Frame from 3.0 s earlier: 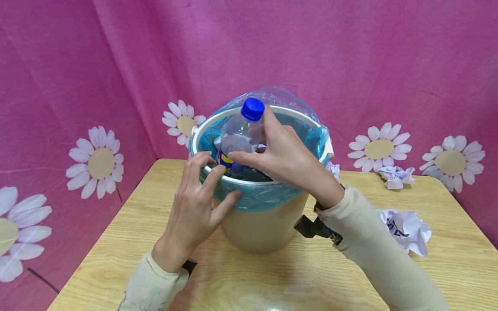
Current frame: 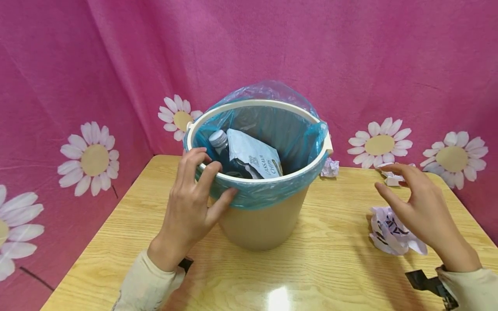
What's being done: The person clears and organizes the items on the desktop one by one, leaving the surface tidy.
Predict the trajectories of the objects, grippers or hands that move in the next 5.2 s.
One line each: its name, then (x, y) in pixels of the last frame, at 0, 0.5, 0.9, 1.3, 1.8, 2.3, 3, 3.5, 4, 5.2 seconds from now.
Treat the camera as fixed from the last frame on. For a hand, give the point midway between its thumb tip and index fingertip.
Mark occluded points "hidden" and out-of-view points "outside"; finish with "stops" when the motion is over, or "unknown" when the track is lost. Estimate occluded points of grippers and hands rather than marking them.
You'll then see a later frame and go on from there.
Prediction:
large crumpled paper with black writing: (395, 232) (395, 232) (395, 232) (395, 232) (398, 231) (397, 222) (397, 219) (397, 216) (398, 213) (401, 207)
right hand: (375, 178) (383, 186) (383, 195) (385, 205) (384, 209) (383, 205) (384, 204) (386, 201) (388, 198) (390, 194)

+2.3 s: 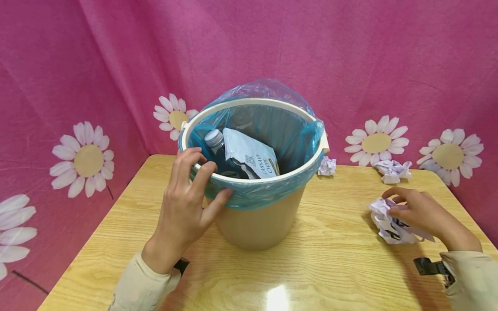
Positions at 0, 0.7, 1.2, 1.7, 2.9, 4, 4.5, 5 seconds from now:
beige trash bin with blue liner: (253, 180) (253, 180) (253, 180) (253, 180) (253, 180) (251, 181) (267, 190) (274, 196)
large crumpled paper with black writing: (394, 221) (393, 217) (393, 215) (395, 212) (397, 206) (416, 169) (440, 159) (452, 158)
left hand: (227, 177) (227, 177) (227, 176) (227, 177) (227, 177) (224, 180) (231, 188) (234, 191)
right hand: (380, 203) (381, 202) (382, 199) (385, 196) (387, 192) (415, 160) (439, 152) (453, 150)

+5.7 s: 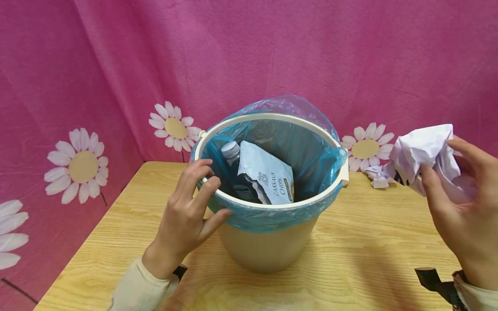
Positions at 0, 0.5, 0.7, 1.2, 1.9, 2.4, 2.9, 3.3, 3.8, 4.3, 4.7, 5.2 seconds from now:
large crumpled paper with black writing: (426, 159) (420, 157) (419, 156) (412, 154) (400, 146) (380, 135) (349, 133) (324, 137) (295, 170) stops
right hand: (435, 155) (426, 154) (426, 153) (420, 151) (406, 146) (393, 136) (359, 133) (330, 139) (306, 153) (332, 149) (358, 145) (383, 138)

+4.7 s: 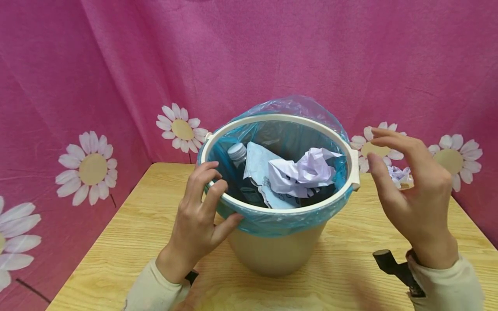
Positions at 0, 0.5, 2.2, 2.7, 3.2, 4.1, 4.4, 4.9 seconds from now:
small crumpled white paper ball: hidden hidden hidden hidden hidden (363, 179) (365, 175) (370, 168)
right hand: (370, 146) (396, 138) unknown

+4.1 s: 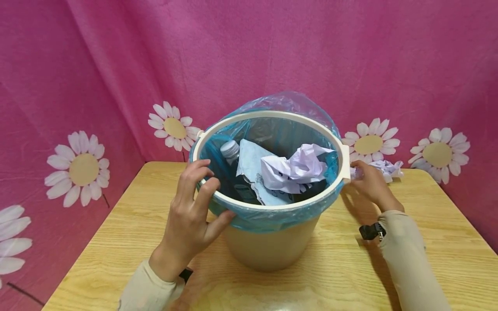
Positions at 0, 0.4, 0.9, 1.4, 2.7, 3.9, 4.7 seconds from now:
small crumpled white paper ball: (356, 174) (358, 170) (362, 163) (367, 151) (382, 104) (239, 144) hidden
right hand: (347, 172) (351, 170) (357, 163) (362, 151) (376, 106) (237, 145) (253, 139)

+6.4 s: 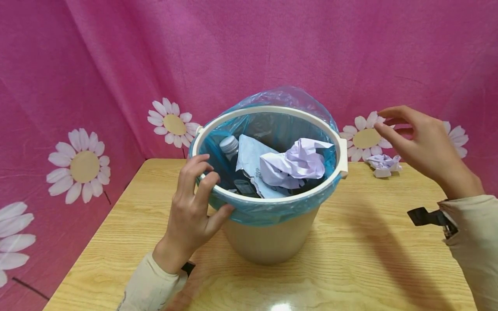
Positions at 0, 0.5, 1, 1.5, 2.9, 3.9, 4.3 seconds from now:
small crumpled white paper ball: (384, 165) (384, 165) (384, 165) (380, 163) (386, 174) (391, 160) (392, 142)
right hand: (374, 124) (385, 142) (382, 154) (377, 162) (383, 176) (387, 162) (388, 148)

